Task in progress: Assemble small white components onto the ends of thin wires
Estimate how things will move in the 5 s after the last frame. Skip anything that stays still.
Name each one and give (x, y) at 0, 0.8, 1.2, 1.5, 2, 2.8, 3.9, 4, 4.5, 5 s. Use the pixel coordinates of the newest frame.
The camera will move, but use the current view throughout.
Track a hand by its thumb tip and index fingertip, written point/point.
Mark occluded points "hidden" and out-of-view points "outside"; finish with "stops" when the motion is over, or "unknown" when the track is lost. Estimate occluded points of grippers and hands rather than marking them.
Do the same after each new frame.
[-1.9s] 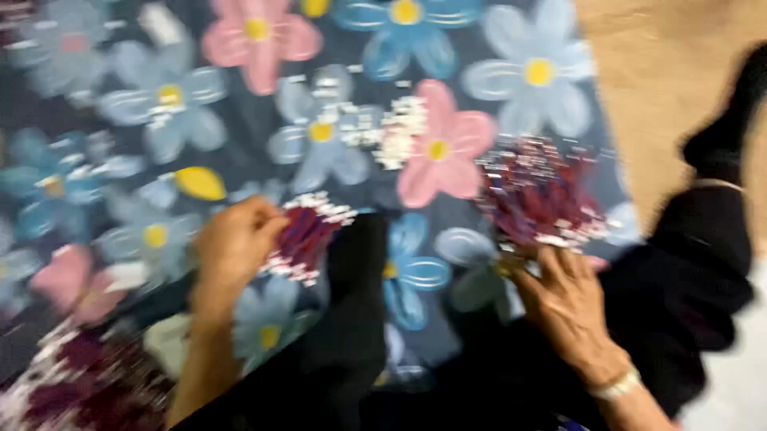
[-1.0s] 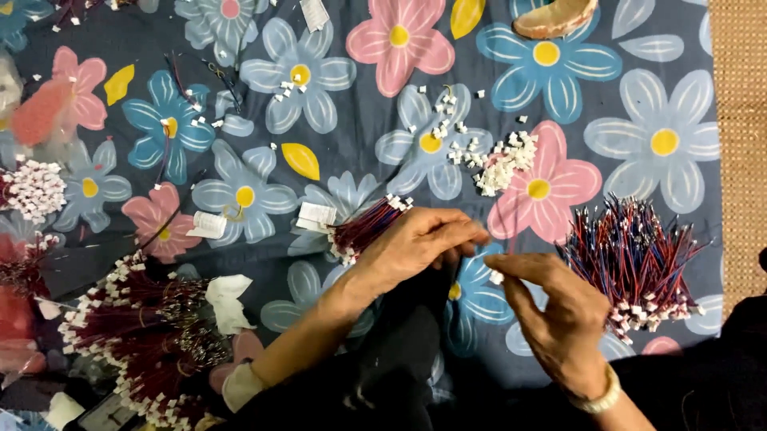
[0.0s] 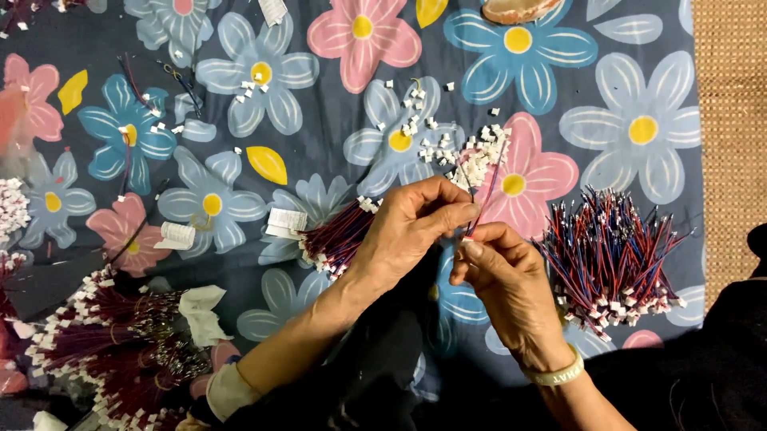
thin red and blue wire set: (475, 212) (488, 200) (470, 208) (469, 214) (491, 214) (452, 214) (492, 222) (502, 224) (527, 229) (532, 233)
small white connector: hidden hidden hidden hidden hidden hidden (509, 213) (517, 216) (535, 221) (541, 222)
left hand: (474, 210)/(468, 217) (489, 212)/(482, 224) (473, 189)/(468, 196) (473, 179)/(471, 187) (494, 205)/(489, 208) (446, 205)/(444, 209) (481, 216)/(479, 221) (495, 219)/(491, 222) (524, 227)/(515, 231) (535, 224)/(524, 229)
right hand: (471, 245)/(470, 242) (492, 235)/(491, 234) (465, 255)/(473, 256) (458, 266)/(464, 265) (522, 210)/(497, 216) (490, 203)/(494, 200) (521, 211)/(514, 206) (529, 212)/(521, 208) (550, 213)/(536, 209) (551, 214)/(541, 213)

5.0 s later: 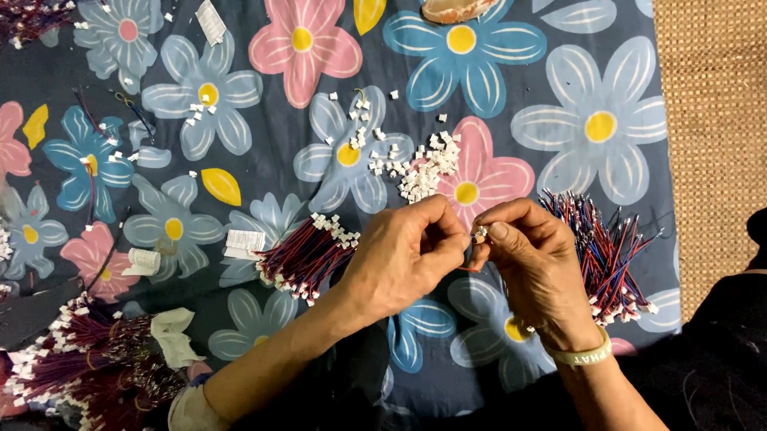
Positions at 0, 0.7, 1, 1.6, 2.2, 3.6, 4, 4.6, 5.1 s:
thin red and blue wire set: (467, 248) (486, 245) (486, 242) (503, 215) (545, 180) (536, 202) (528, 208) (412, 209) (306, 235)
small white connector: (479, 233) (489, 234) (489, 231) (519, 208) (555, 168) (546, 187) (536, 194) hidden hidden
left hand: (466, 239)/(455, 245) (475, 243)/(472, 251) (483, 237)/(477, 241) (514, 219)/(510, 211) (546, 182)/(548, 182) (530, 194)/(512, 210) (528, 198)/(504, 213) (425, 202)/(412, 213) (295, 222)/(294, 233)
right hand: (488, 225)/(480, 224) (493, 231)/(491, 229) (490, 226)/(489, 228) (530, 202)/(525, 200) (571, 165)/(565, 162) (560, 186)/(554, 186) (544, 191)/(542, 191) (656, 186)/(648, 184) (593, 282)/(622, 285)

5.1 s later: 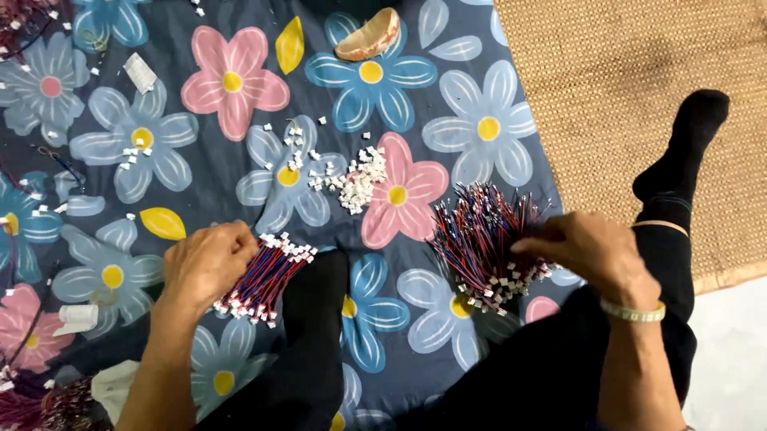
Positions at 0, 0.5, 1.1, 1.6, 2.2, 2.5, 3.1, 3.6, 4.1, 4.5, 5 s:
large pile of red and blue wires: (489, 245) (470, 235) (485, 223) stops
thin red and blue wire set: hidden hidden hidden (353, 194) (344, 183) (345, 182) (331, 202) (316, 218) (328, 216) (341, 218) (365, 211)
left hand: (248, 241)/(248, 254) (251, 244)/(250, 255) (235, 236)/(248, 236) (360, 226)/(360, 224) (339, 202)/(333, 214) (338, 202)/(336, 213) (322, 175)/(320, 186) (307, 168)/(309, 171) (320, 186)/(322, 191) (332, 192)/(334, 197) (363, 203)/(360, 210)
right hand: (512, 248)/(536, 249) (490, 210)/(492, 212) (505, 177)/(513, 169) (362, 180)/(358, 200) (351, 222)/(355, 225) (349, 217)/(353, 224) (339, 239)/(344, 243) (373, 211)/(382, 206) (374, 201)/(376, 193) (373, 203)/(377, 195) (393, 197)/(389, 194)

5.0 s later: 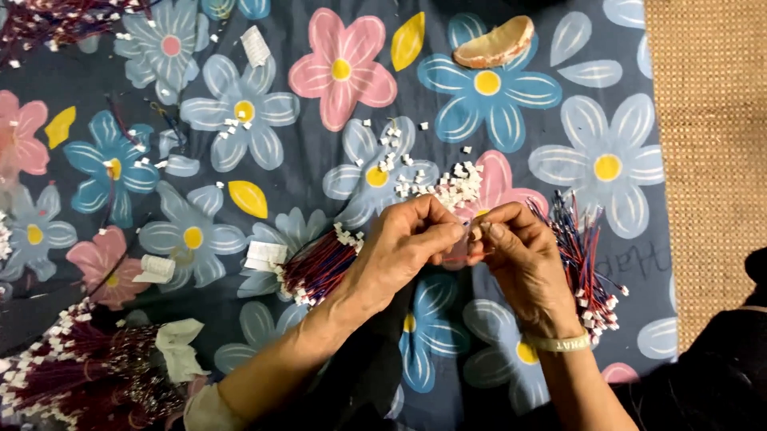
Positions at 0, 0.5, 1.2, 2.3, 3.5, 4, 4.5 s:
thin red and blue wire set: (461, 238) (488, 249) (493, 257) (487, 262) (493, 265) (493, 277) (494, 271)
small white connector: (483, 226) (498, 234) (502, 237) (502, 243) (514, 232) (509, 237) (509, 238)
left hand: (462, 230)/(455, 235) (491, 242)/(481, 245) (496, 249)/(489, 252) (488, 243)/(481, 246) (493, 238)/(484, 242) stops
right hand: (488, 226)/(483, 221) (504, 237)/(501, 228) (509, 235)/(504, 229) (509, 243)/(509, 240) (521, 231)/(518, 229) stops

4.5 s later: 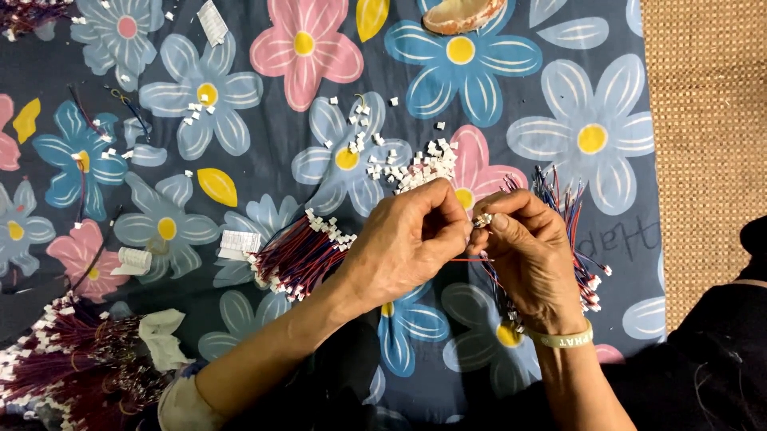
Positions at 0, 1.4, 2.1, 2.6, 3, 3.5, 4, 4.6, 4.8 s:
thin red and blue wire set: (464, 256) (458, 243) (486, 214) (509, 200) (516, 191) (512, 201) (508, 204) (495, 205) (493, 205)
small white connector: (482, 220) (474, 215) (497, 200) (518, 182) (532, 186) (532, 191) (524, 195) (511, 200) (516, 197)
left hand: (465, 225)/(454, 232) (459, 221)/(459, 227) (487, 204)/(489, 210) (508, 217)/(512, 213) (498, 194)/(492, 200) (489, 199)/(482, 212) (486, 205)/(478, 215) (489, 202)/(486, 211) (484, 201)/(482, 210)
right hand: (492, 217)/(487, 213) (481, 214)/(479, 212) (506, 201)/(502, 196) (529, 182)/(523, 176) (538, 185)/(537, 179) (540, 191)/(536, 185) (533, 194)/(525, 189) (520, 199)/(518, 195) (525, 196)/(523, 193)

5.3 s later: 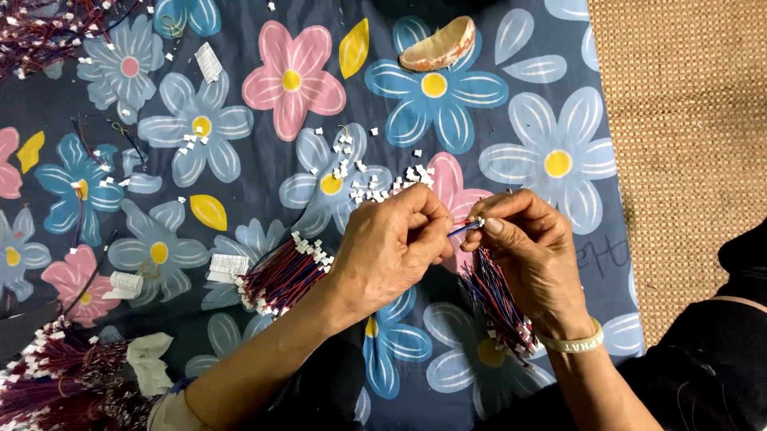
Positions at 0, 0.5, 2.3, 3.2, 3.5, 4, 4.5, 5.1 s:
thin red and blue wire set: (459, 230) (460, 234) (284, 269) hidden hidden hidden hidden hidden
thin red and blue wire set: hidden hidden hidden (407, 248) (401, 230) (390, 241) (360, 244) (352, 251)
left hand: (446, 223)/(443, 233) (452, 231)/(453, 242) (292, 236)/(294, 233) (403, 255)/(401, 253) (403, 252)/(399, 254) (380, 218)/(378, 221) (374, 211)/(374, 212) (369, 214)/(372, 220)

